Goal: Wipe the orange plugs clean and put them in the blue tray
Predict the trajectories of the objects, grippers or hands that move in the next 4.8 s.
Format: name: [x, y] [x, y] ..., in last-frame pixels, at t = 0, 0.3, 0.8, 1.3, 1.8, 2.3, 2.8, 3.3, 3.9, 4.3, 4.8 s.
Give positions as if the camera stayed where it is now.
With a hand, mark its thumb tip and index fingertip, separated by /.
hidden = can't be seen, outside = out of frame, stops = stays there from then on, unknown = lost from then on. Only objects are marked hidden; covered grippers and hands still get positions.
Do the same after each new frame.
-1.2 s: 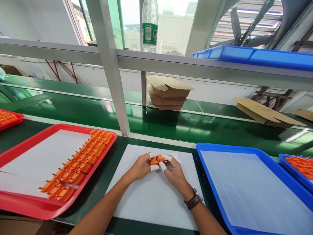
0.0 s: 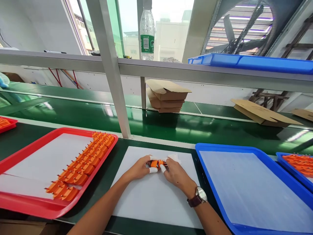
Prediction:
white wiping cloth: [175, 158] [175, 158] [175, 158] [175, 158] [175, 158] [174, 160] [164, 171] [163, 169] stops
right hand: [166, 168]/[166, 170] [164, 167]/[162, 165] [164, 169]/[159, 166] [162, 169]/[158, 165] [161, 170]/[158, 167] [172, 160]/[169, 154] [164, 167]/[159, 163] [163, 168]/[158, 165] [165, 168]/[159, 165] [165, 168]/[160, 162] [167, 169]/[161, 164]

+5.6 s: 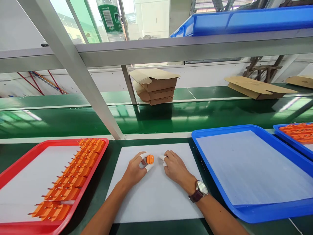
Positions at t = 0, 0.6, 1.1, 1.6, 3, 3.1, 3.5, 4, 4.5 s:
orange plug: [150, 159] [154, 166] [153, 159] [150, 158] [147, 156] stops
white wiping cloth: [162, 160] [160, 165] [161, 164] [158, 166] [162, 161] [161, 161] [159, 163] stops
left hand: [150, 164]/[152, 155] [155, 169]/[158, 161] [154, 166]/[154, 154] [153, 163]/[152, 155] [151, 160]/[148, 152] [150, 159]/[147, 151] [149, 160]/[148, 152] stops
right hand: [170, 164]/[163, 164] [162, 167]/[154, 161] [162, 163]/[156, 158] [161, 167]/[153, 164] [167, 162]/[159, 160] [167, 165]/[158, 163] [165, 168]/[158, 166] [164, 167]/[160, 168] [163, 166]/[159, 166]

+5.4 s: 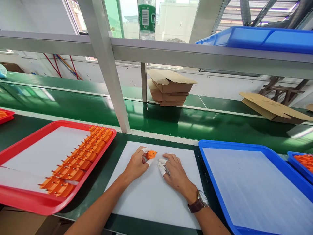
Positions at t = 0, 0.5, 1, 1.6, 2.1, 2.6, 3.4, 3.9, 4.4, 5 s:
orange plug: [152, 155] [151, 154] [152, 155] [150, 155] [152, 154] [157, 158] [151, 155] [150, 156] [150, 158] [156, 165]
white wiping cloth: [162, 166] [163, 166] [163, 166] [162, 166] [164, 164] [159, 168] [165, 164] [172, 161] [175, 159] [164, 164]
left hand: [151, 159]/[153, 152] [150, 159]/[153, 152] [151, 159]/[153, 152] [151, 159]/[153, 152] [155, 162]/[155, 152] [156, 165]/[157, 156] [150, 159]/[152, 151] [147, 161]/[152, 152] [147, 162]/[153, 153] [155, 171]/[160, 162]
right hand: [166, 169]/[161, 168] [165, 168]/[161, 167] [165, 168]/[161, 167] [168, 169]/[163, 168] [169, 167]/[162, 165] [165, 170]/[156, 165] [171, 166]/[164, 167] [176, 162]/[170, 163] [179, 161]/[175, 163] [168, 166]/[161, 163]

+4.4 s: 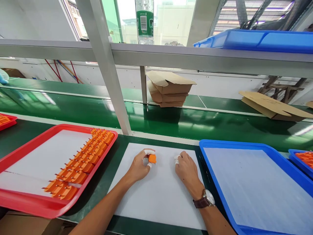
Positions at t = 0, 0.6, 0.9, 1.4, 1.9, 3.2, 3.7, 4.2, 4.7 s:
orange plug: [152, 159] [158, 166] [157, 165] [156, 159] stops
white wiping cloth: [177, 159] [166, 165] [165, 166] [165, 166] [164, 168] [168, 163] stops
left hand: [149, 163]/[155, 154] [157, 172]/[161, 162] [157, 169]/[160, 161] [157, 164]/[156, 155] [157, 166]/[157, 157] [158, 164]/[157, 157] [157, 166]/[157, 153] stops
right hand: [181, 162]/[176, 164] [170, 167]/[163, 164] [168, 169]/[162, 169] [166, 167]/[161, 165] [167, 170]/[159, 168] [174, 166]/[166, 165] [173, 169]/[165, 167] [172, 167]/[168, 165] [173, 166]/[174, 164]

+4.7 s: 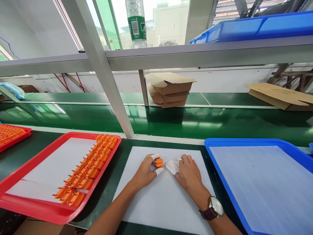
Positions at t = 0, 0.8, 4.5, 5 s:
right hand: [178, 168]/[179, 166] [172, 167]/[166, 163] unknown

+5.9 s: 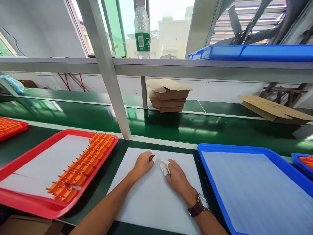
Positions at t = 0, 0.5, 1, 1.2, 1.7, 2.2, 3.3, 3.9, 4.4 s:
white wiping cloth: [165, 168] [164, 167] [164, 167] [164, 166] [163, 167] [163, 167] [164, 167] [156, 169] [160, 170]
left hand: [156, 158]/[156, 160] [150, 166]/[157, 164] [152, 166]/[158, 164] [152, 165]/[158, 164] [153, 165]/[157, 165] [154, 166]/[158, 165] [162, 162]/[165, 158] [158, 158]/[158, 161] [163, 168]/[163, 165]
right hand: [168, 168]/[163, 169] [167, 169]/[164, 168] [168, 169]/[165, 169] [168, 168]/[164, 168] [168, 169]/[164, 168] [169, 171]/[164, 169] [168, 164]/[164, 158] [166, 164]/[165, 153] [169, 160]/[166, 164]

